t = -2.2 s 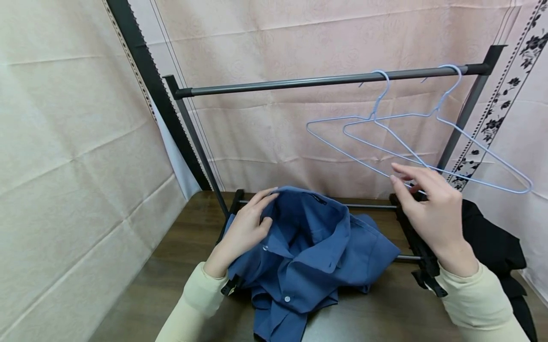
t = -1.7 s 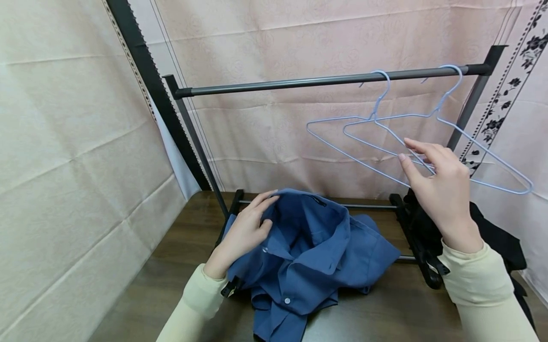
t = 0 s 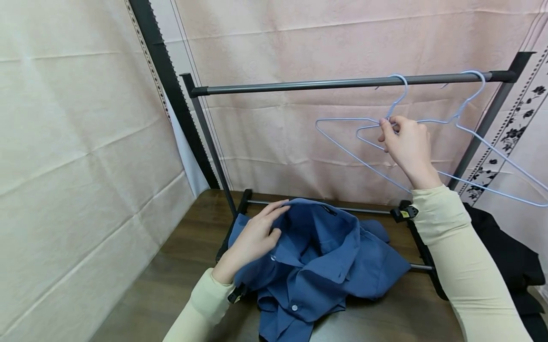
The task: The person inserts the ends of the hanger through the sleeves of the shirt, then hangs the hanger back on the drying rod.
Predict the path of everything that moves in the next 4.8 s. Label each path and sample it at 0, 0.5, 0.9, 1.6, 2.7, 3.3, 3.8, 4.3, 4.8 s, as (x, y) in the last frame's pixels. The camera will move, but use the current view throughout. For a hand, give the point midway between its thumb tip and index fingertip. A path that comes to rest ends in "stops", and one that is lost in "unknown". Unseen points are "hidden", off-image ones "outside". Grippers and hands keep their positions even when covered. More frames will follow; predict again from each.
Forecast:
light blue wire hanger: (391, 143) (393, 140) (400, 134) (407, 148) (425, 186) (410, 205) (394, 225) (380, 226) (363, 227)
right hand: (380, 122) (382, 118) (390, 111) (398, 129) (424, 164) (411, 185) (396, 208) (380, 209) (365, 212)

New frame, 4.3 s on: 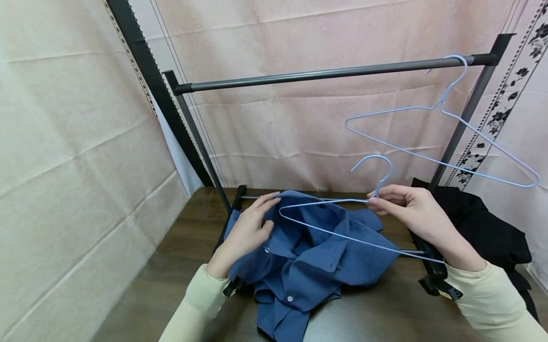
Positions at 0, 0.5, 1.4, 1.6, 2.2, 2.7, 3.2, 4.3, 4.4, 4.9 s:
blue collared shirt: (306, 263) (305, 264) (300, 265) (301, 268) (298, 262) (297, 260) (298, 259) (299, 261) (298, 260) (296, 258)
light blue wire hanger: (368, 216) (353, 218) (330, 220) (328, 223) (333, 227) (336, 227) (332, 228) (327, 233) (327, 233) (333, 234)
left hand: (274, 208) (278, 211) (303, 219) (310, 224) (275, 197) (257, 200) (270, 198) (317, 208) (310, 202) (255, 176)
right hand: (369, 199) (354, 203) (331, 203) (332, 207) (343, 211) (346, 212) (338, 214) (334, 216) (335, 216) (340, 218)

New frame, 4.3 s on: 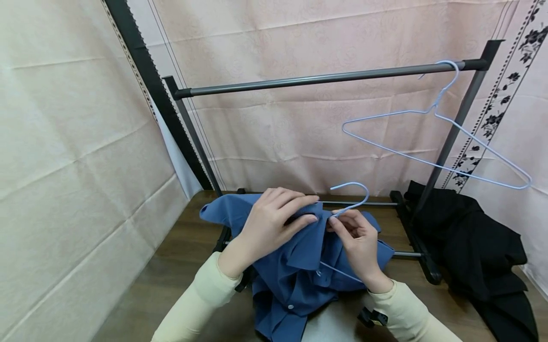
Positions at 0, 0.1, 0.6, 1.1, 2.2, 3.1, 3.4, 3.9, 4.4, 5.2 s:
light blue wire hanger: (325, 235) (325, 235) (330, 236) (330, 235) (339, 234) (340, 235) (337, 235) (331, 236) (326, 237) (323, 237)
left hand: (314, 209) (307, 203) (253, 178) (243, 195) (259, 222) (243, 187) (255, 194) (290, 211) (303, 220) (301, 226)
right hand: (331, 217) (332, 217) (337, 219) (339, 219) (346, 216) (348, 217) (345, 218) (335, 220) (328, 222) (328, 221)

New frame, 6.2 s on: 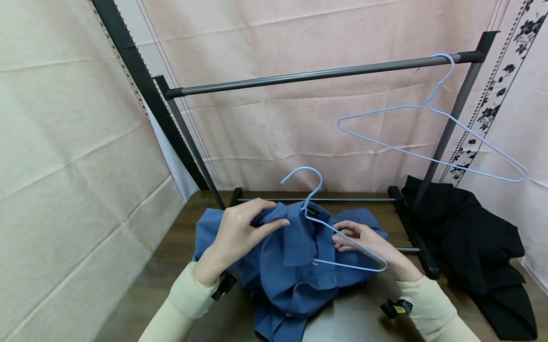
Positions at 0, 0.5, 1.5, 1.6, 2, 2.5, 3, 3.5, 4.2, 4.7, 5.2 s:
blue collared shirt: (289, 266) (288, 265) (283, 254) (283, 254) (281, 255) (279, 254) (283, 256) (286, 258) (289, 260) stops
light blue wire hanger: (307, 231) (298, 224) (261, 202) (261, 204) (260, 205) (258, 199) (261, 204) (269, 209) (287, 219) (295, 225) (293, 226)
left hand: (280, 219) (273, 212) (239, 196) (239, 198) (240, 201) (238, 198) (242, 199) (248, 204) (267, 210) (274, 212) (279, 218)
right hand: (332, 234) (321, 247) (350, 222) (352, 219) (357, 209) (349, 218) (346, 222) (337, 217) (320, 215) (309, 219) (306, 222)

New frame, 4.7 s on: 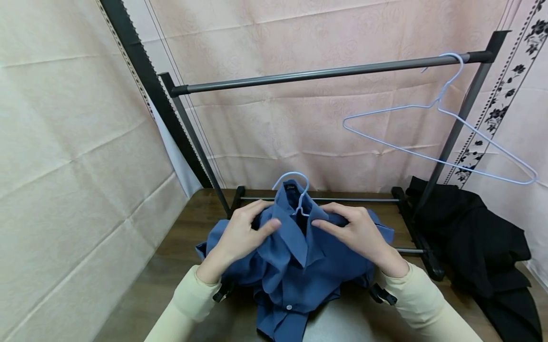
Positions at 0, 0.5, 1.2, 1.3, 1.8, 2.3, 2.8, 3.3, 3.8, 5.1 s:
light blue wire hanger: (299, 224) (297, 225) (284, 215) (284, 216) (285, 214) (287, 220) (293, 223) (315, 210) (327, 207) (307, 210)
left hand: (278, 211) (282, 217) (270, 210) (269, 211) (270, 210) (276, 213) (277, 218) (241, 204) (229, 202) (221, 230)
right hand: (313, 219) (310, 222) (355, 219) (358, 222) (353, 213) (334, 220) (341, 230) (364, 222) (374, 220) (383, 219)

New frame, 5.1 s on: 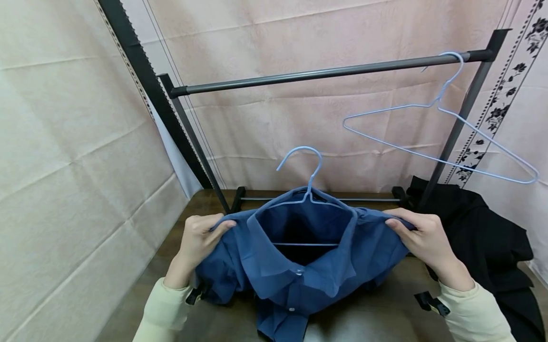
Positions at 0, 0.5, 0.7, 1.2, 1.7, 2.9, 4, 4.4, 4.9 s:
blue collared shirt: (300, 264) (300, 264) (298, 264) (300, 258) (305, 230) (307, 213) (266, 140) (285, 175) (294, 186)
light blue wire hanger: (307, 211) (304, 211) (303, 211) (307, 202) (325, 162) (335, 139) (283, 53) (286, 99) (298, 114)
left hand: (220, 232) (218, 231) (217, 229) (226, 218) (218, 202) (246, 214) (204, 157) (226, 188) (226, 206)
right hand: (383, 220) (380, 225) (381, 229) (396, 221) (411, 200) (412, 186) (380, 118) (368, 150) (368, 154)

